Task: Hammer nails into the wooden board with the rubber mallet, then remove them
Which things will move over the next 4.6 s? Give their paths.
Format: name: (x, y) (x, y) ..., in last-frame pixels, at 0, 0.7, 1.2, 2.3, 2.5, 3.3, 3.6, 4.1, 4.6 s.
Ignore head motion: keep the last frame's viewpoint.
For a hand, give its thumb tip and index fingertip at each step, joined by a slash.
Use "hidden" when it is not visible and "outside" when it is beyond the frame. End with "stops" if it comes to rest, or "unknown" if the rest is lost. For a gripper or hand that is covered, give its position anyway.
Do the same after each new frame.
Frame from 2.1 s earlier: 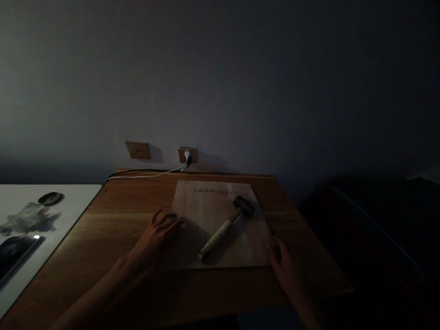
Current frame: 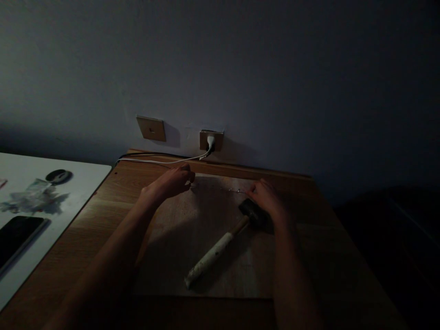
left hand: (187, 185)/(191, 184) (191, 186)/(191, 184) (196, 178)/(197, 178) (196, 183)/(198, 187) (196, 183)/(198, 186) (200, 168)/(199, 173) (202, 187)/(206, 186) (205, 184)/(205, 184) (209, 179)/(201, 184)
right hand: (249, 191)/(249, 194) (245, 189)/(240, 188) (252, 173)/(250, 173) (238, 189)/(238, 192) (237, 186)/(237, 187) (231, 184)/(230, 186) (230, 188)/(232, 191) (249, 165)/(247, 173) (222, 183)/(222, 185)

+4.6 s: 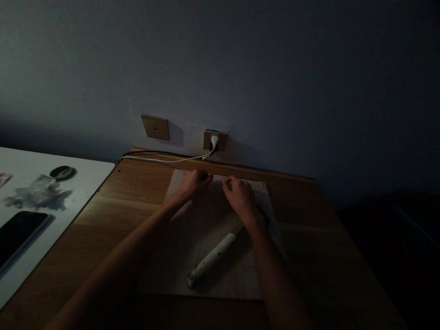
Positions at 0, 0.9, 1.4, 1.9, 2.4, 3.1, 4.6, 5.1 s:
light wooden board: (215, 226) (215, 226) (215, 226) (215, 226) (215, 226) (215, 226) (218, 229) (204, 229)
bunch of small metal nails: hidden hidden hidden (220, 193) (214, 190) hidden (219, 222) (219, 222)
left hand: (212, 179)/(204, 184) (213, 188)/(217, 189) unknown
right hand: (225, 183)/(225, 185) (239, 169)/(239, 177) (228, 177)/(229, 187) (226, 175)/(217, 179) (244, 167)/(229, 165) (267, 162)/(256, 159) (279, 252)/(276, 241) (261, 251)/(262, 239)

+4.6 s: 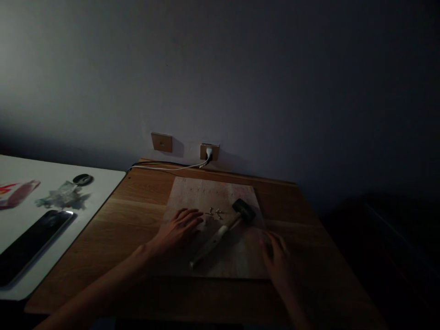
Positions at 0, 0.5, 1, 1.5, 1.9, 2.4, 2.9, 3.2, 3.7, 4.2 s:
rubber mallet with white grip: (226, 228) (226, 228) (226, 228) (226, 228) (226, 228) (226, 228) (229, 237) (246, 242) (257, 233) (266, 234)
light wooden board: (212, 223) (202, 223) (159, 216) (159, 217) (187, 223) (215, 230) stops
left hand: (197, 231)/(204, 224) (156, 243)/(167, 229) (110, 232)/(116, 219) (109, 230)/(111, 217) (139, 243)/(146, 235) (167, 239)/(174, 231) (203, 221)/(206, 219) (204, 218)/(205, 219) (215, 225)/(222, 226) (228, 220)/(232, 221)
right hand: (262, 239)/(261, 233) (249, 241)/(250, 233) (204, 240)/(206, 227) (203, 241)/(203, 229) (237, 236)/(238, 230) (265, 240)/(266, 233) (225, 234)/(223, 231) (240, 238)/(240, 237) (251, 230)/(251, 226) (259, 229)/(266, 214)

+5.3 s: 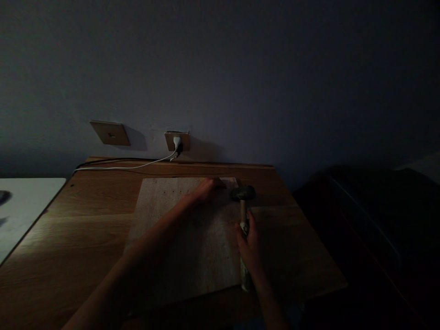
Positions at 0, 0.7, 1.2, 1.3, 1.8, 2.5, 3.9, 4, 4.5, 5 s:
rubber mallet with white grip: (244, 228) (244, 228) (244, 229) (244, 230) (243, 229) (243, 229) (240, 219) (239, 220) (240, 227) (241, 226)
left hand: (220, 190)/(226, 190) (221, 191)/(226, 192) (221, 191)/(227, 191) (222, 191)/(226, 191) (221, 191)/(226, 191) (221, 191)/(227, 188) (220, 192)/(226, 182) (220, 192)/(226, 182) (211, 206)/(213, 197) (208, 192)/(214, 194)
right hand: (238, 224)/(246, 207) (237, 222)/(242, 211) (236, 225)/(237, 223) (235, 225)/(236, 224) (235, 224)/(237, 227) (235, 224)/(236, 226) (232, 214)/(234, 218) (232, 215)/(234, 220) (233, 220)/(236, 225) (233, 220)/(235, 223)

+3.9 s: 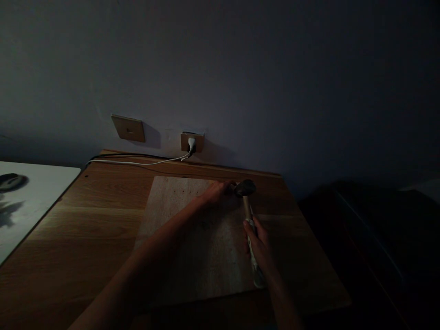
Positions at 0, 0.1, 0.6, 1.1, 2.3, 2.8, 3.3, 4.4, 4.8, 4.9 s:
rubber mallet with white grip: (250, 225) (250, 225) (250, 232) (250, 231) (250, 232) (239, 225) (247, 233) (248, 240) stops
left hand: (229, 196)/(235, 187) (229, 196)/(235, 186) (219, 208)/(221, 200) (218, 194)/(223, 197) (221, 194)/(225, 194) (220, 195)/(226, 183) (217, 198)/(222, 193) (212, 193)/(216, 193) (212, 193)/(218, 191) (212, 193)/(218, 189)
right hand: (243, 219)/(243, 223) (243, 220)/(243, 225) (243, 225)/(244, 230) (243, 225)/(243, 228) (244, 225)/(245, 231) (232, 220)/(234, 226) (240, 229)/(239, 232) (241, 235)/(240, 234) stops

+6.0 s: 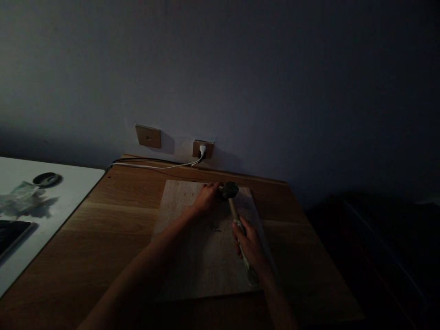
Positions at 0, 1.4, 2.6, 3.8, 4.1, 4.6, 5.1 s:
rubber mallet with white grip: (238, 225) (248, 243) (248, 243) (230, 225) (231, 226) (242, 241) (241, 239)
left hand: (218, 197)/(223, 187) (213, 222)/(213, 225) (213, 195)/(216, 197) (210, 197)/(216, 187) (210, 196)/(216, 187) (215, 233)/(222, 228) (208, 205)/(215, 209)
right hand: (232, 222)/(233, 228) (242, 238)/(241, 238) (242, 238)/(241, 241) (224, 221)/(225, 228) (224, 223)/(225, 229) (235, 236)/(234, 233) (235, 235)/(234, 238)

